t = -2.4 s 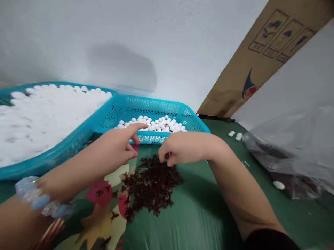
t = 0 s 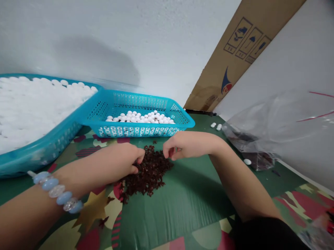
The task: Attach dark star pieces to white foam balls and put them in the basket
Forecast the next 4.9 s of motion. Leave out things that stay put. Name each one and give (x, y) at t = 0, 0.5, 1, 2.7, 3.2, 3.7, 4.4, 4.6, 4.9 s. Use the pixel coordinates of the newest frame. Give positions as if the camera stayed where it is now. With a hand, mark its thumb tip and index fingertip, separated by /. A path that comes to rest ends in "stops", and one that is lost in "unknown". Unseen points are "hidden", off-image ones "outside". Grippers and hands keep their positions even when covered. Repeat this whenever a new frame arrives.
left hand: (133, 168)/(133, 171) (132, 165)/(134, 167) (126, 161)/(133, 167) unknown
right hand: (173, 158)/(166, 161) (175, 163)/(174, 169) (179, 158)/(177, 164) (190, 150)/(175, 160) (166, 159)/(150, 164) (150, 156)/(147, 156) (160, 147)/(160, 147) (170, 150)/(169, 152) (184, 155)/(177, 159)

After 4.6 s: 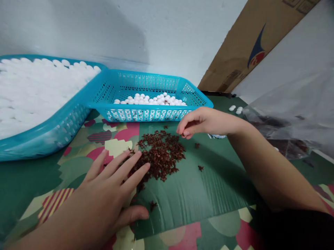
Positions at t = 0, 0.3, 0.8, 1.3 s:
pile of dark star pieces: (159, 155) (158, 156) (153, 162) (151, 168)
left hand: (147, 207)/(151, 167) (140, 218)/(139, 173) (113, 190)/(115, 196) (112, 181)/(111, 178)
right hand: (183, 134)/(182, 136) (198, 140)/(190, 144) (171, 164)/(152, 164) (174, 162)/(171, 165)

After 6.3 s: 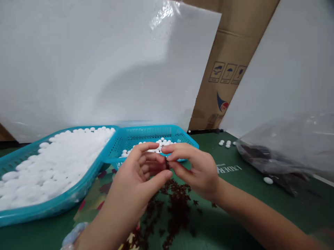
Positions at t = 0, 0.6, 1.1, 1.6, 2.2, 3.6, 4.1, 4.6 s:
dark star piece: (167, 164) (188, 134) (220, 122) (206, 142) (186, 148) (182, 151) (183, 158) (174, 161)
left hand: (170, 167)/(162, 148) (182, 132)/(174, 122) unknown
right hand: (170, 158)/(168, 165) (193, 137)/(202, 129) (228, 124)/(237, 117) (222, 134)/(222, 133) (197, 152)/(203, 149) (183, 158)/(184, 160) (187, 159)/(187, 168) (177, 165)/(174, 172)

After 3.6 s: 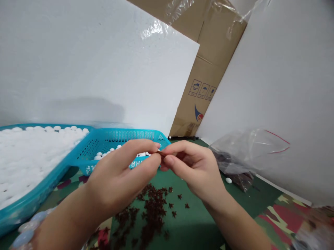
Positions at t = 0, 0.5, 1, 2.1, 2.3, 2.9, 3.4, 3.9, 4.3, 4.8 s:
dark star piece: (162, 154) (163, 160) (153, 165) (157, 152) (155, 152) (153, 155) (158, 152) (157, 150) (164, 156) (160, 180)
left hand: (148, 154)/(158, 151) (158, 159)/(165, 161) (150, 163)/(149, 174) (151, 149)/(150, 160) (152, 148)/(151, 159) (150, 160)/(150, 163) (153, 149)/(154, 157) (151, 153)/(157, 157) (161, 158)/(157, 143) (160, 178)/(162, 151)
right hand: (163, 161)/(163, 162) (166, 162)/(165, 171) (157, 169)/(153, 177) (162, 154)/(159, 163) (157, 153)/(160, 166) (151, 159)/(154, 164) (160, 150)/(157, 154) (156, 156)/(165, 153) (163, 159)/(174, 162) (159, 187)/(169, 204)

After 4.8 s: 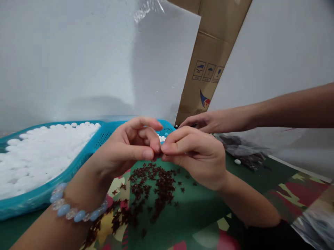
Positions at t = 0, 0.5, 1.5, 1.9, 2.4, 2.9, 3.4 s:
dark star piece: (159, 152) (162, 149) (169, 142) (165, 135) (165, 130) (159, 128) (158, 134)
left hand: (160, 152)/(159, 127) (155, 151)/(156, 131) (166, 136)/(156, 130) (159, 133)/(154, 125) (165, 131)/(146, 128) (159, 131)/(160, 128) (156, 133)/(156, 141)
right hand: (159, 158)/(167, 168) (162, 155)/(167, 147) (173, 151)/(174, 163) (169, 136)/(175, 152) (166, 133)/(173, 125) (166, 126)/(160, 134) (164, 131)/(159, 138)

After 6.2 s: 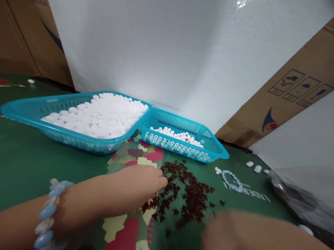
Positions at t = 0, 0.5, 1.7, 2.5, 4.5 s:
pile of dark star pieces: (183, 194) (165, 191) (208, 154) stops
white foam ball: hidden hidden (171, 112) (186, 120) (205, 131)
dark star piece: hidden hidden (191, 128) (199, 122) (200, 137)
left hand: (149, 191)/(154, 197) (154, 174)/(160, 181) (170, 113)/(170, 88) (186, 129)/(198, 116) (225, 140)/(202, 135)
right hand: (191, 199)/(184, 197) (170, 196)/(173, 198) (191, 130)/(192, 126) (199, 126)/(207, 123) (193, 132)/(198, 133)

